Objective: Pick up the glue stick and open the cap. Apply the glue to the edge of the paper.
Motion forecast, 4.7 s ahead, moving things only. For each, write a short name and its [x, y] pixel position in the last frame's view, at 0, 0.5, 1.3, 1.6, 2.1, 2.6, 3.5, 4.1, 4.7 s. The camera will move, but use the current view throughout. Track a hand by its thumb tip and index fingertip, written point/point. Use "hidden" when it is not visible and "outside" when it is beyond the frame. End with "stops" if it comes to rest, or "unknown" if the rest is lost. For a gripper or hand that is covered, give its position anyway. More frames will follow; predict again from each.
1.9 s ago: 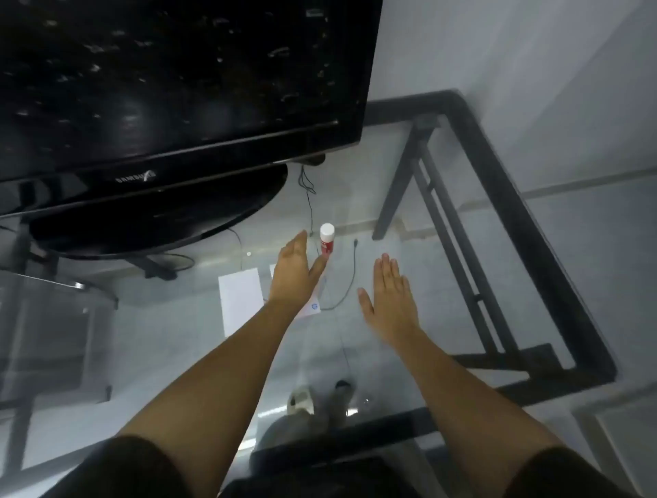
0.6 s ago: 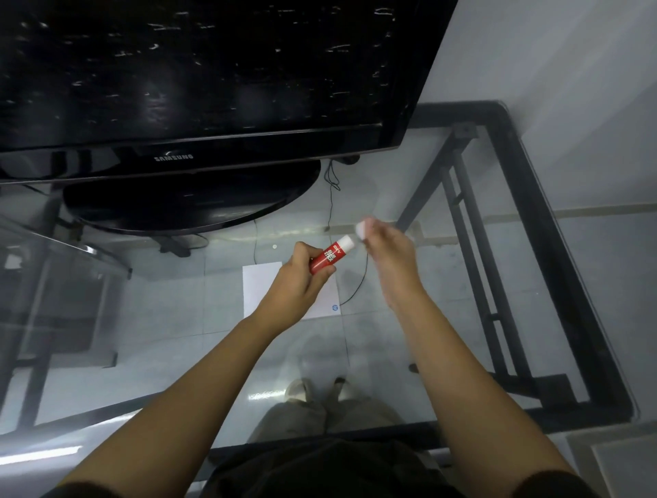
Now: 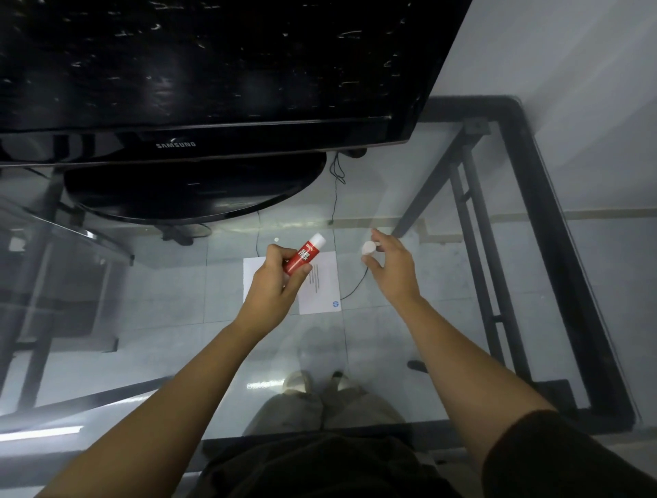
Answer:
red glue stick: [303, 256] [317, 251] [310, 238] [313, 239] [312, 238] [313, 238] [269, 278] [288, 286] [293, 258]
left hand: [308, 264]/[295, 254] [321, 261]/[314, 251] [299, 256]/[290, 236] [302, 259]/[299, 252] [292, 251]/[290, 245] [288, 251]/[287, 243] [250, 275]/[258, 272] [301, 297]/[297, 287] [301, 272]/[295, 265]
right hand: [362, 260]/[373, 231] [333, 237]/[321, 246] [326, 225]/[316, 232] [328, 223]/[317, 231] [331, 223]/[321, 228] [330, 227]/[321, 233] [330, 303]/[333, 273] stops

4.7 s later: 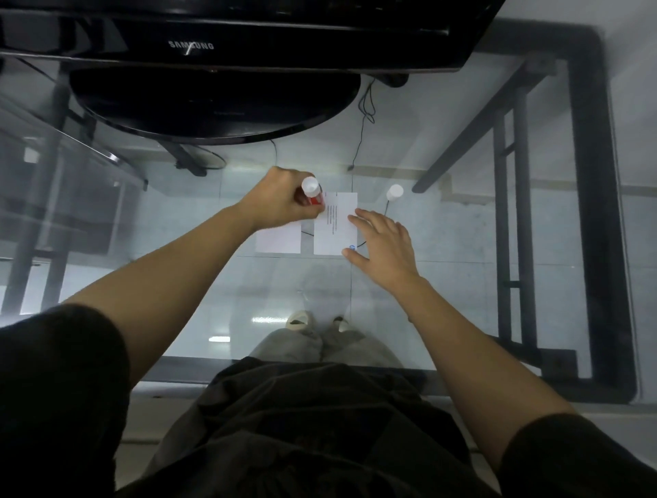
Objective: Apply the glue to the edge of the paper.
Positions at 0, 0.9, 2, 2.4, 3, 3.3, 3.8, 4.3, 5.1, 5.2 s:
red glue stick: [313, 193] [320, 181] [335, 216] [337, 204] [341, 207] [349, 197] [318, 181] [376, 149] stops
left hand: [321, 209]/[314, 201] [330, 199]/[320, 194] [338, 232]/[326, 227] [344, 219]/[337, 211] [346, 222]/[343, 214] [354, 210]/[344, 202] [315, 179]/[319, 178] [379, 168]/[374, 148] [331, 219]/[322, 190] [331, 219]/[324, 193]
right hand: [346, 246]/[353, 212] [346, 246]/[356, 209] [344, 244]/[375, 197] [344, 245]/[374, 199] [344, 245]/[374, 199] [344, 245]/[373, 199] [343, 245]/[374, 199] [343, 245]/[373, 200] [344, 244]/[367, 203] [344, 244]/[366, 203]

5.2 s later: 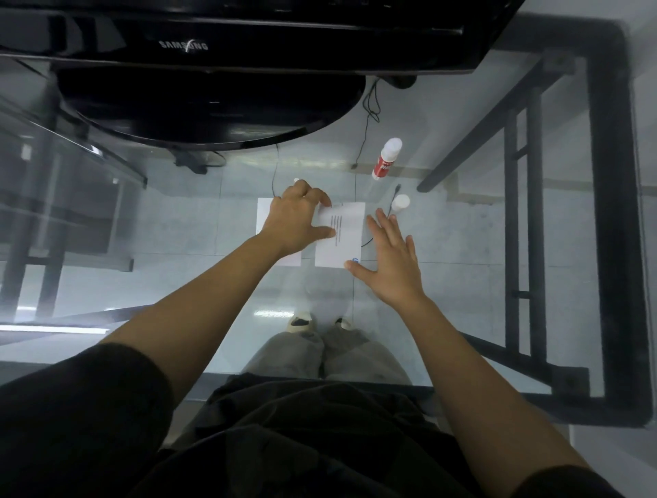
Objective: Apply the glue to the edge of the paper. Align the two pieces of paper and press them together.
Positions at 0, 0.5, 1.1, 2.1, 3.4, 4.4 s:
white paper with printed text on one side: [340, 234] [340, 234] [371, 232] [357, 225] [334, 238] [333, 235]
blank white paper: [267, 224] [267, 224] [278, 234] [332, 246] hidden hidden
left hand: [332, 231]/[325, 202] [332, 219]/[317, 192] [271, 228]/[276, 212] [346, 198]/[342, 205] [314, 209]/[292, 198] [316, 206]/[294, 196]
right hand: [346, 257]/[370, 213] [345, 257]/[367, 215] [392, 233]/[393, 226] [368, 234]/[371, 220] [356, 205]/[369, 205] [354, 204]/[367, 199]

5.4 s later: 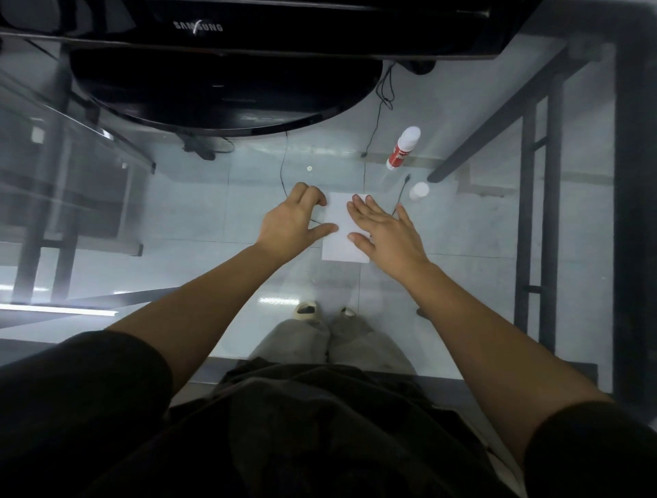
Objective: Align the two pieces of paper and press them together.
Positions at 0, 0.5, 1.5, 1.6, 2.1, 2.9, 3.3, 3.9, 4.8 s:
left hand: [333, 225]/[317, 203] [333, 257]/[340, 205] [331, 236]/[333, 198] [336, 234]/[333, 198] stops
right hand: [353, 230]/[351, 200] [352, 229]/[352, 198] [354, 228]/[353, 196] [353, 230]/[352, 197] [362, 261]/[362, 220] [361, 273]/[360, 232] [365, 262]/[362, 221] [353, 246]/[355, 205] [351, 244]/[370, 190]

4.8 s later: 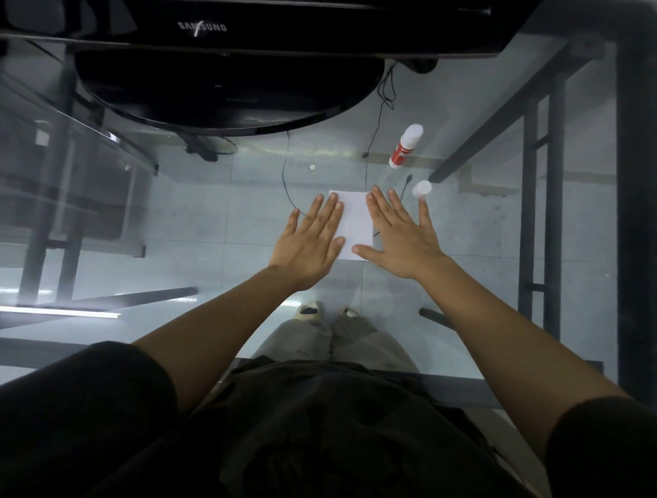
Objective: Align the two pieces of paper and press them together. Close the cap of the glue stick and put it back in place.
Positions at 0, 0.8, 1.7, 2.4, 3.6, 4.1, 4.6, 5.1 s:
red glue stick: [404, 148] [404, 148] [404, 148] [396, 136] [444, 34] [449, 13] [433, 43] [422, 32]
left hand: [340, 235]/[336, 199] [344, 230]/[343, 194] [359, 182]/[348, 142] [403, 147]/[398, 144] [389, 32]/[400, 63] [359, 6]/[387, 128] [347, 20]/[401, 145] outside/[381, 132]
right hand: [354, 243]/[373, 189] [355, 241]/[372, 189] [386, 234]/[402, 200] [387, 236]/[402, 202] outside outside outside outside

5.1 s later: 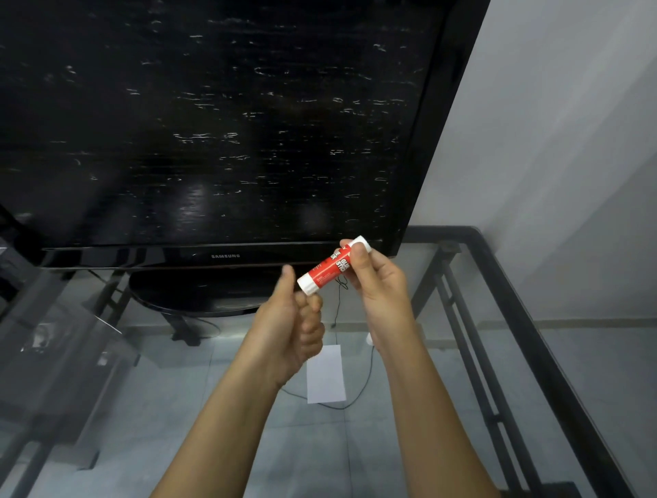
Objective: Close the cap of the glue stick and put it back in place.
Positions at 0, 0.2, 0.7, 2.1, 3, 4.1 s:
red glue stick: [332, 267] [339, 263] [336, 274] [322, 279] [325, 278] [363, 331]
white glue stick cap: [369, 339] [369, 339] [369, 339] [356, 264] [351, 264] [367, 320]
left hand: [297, 260]/[324, 297] [326, 285]/[317, 283] [302, 268]/[323, 312] [315, 297]/[305, 282] [315, 294]/[308, 276] [290, 355]/[279, 333]
right hand: [358, 247]/[339, 243] [366, 246]/[345, 242] [363, 254]/[344, 253] [356, 273]/[353, 259] [354, 274]/[350, 253] [360, 333]/[363, 324]

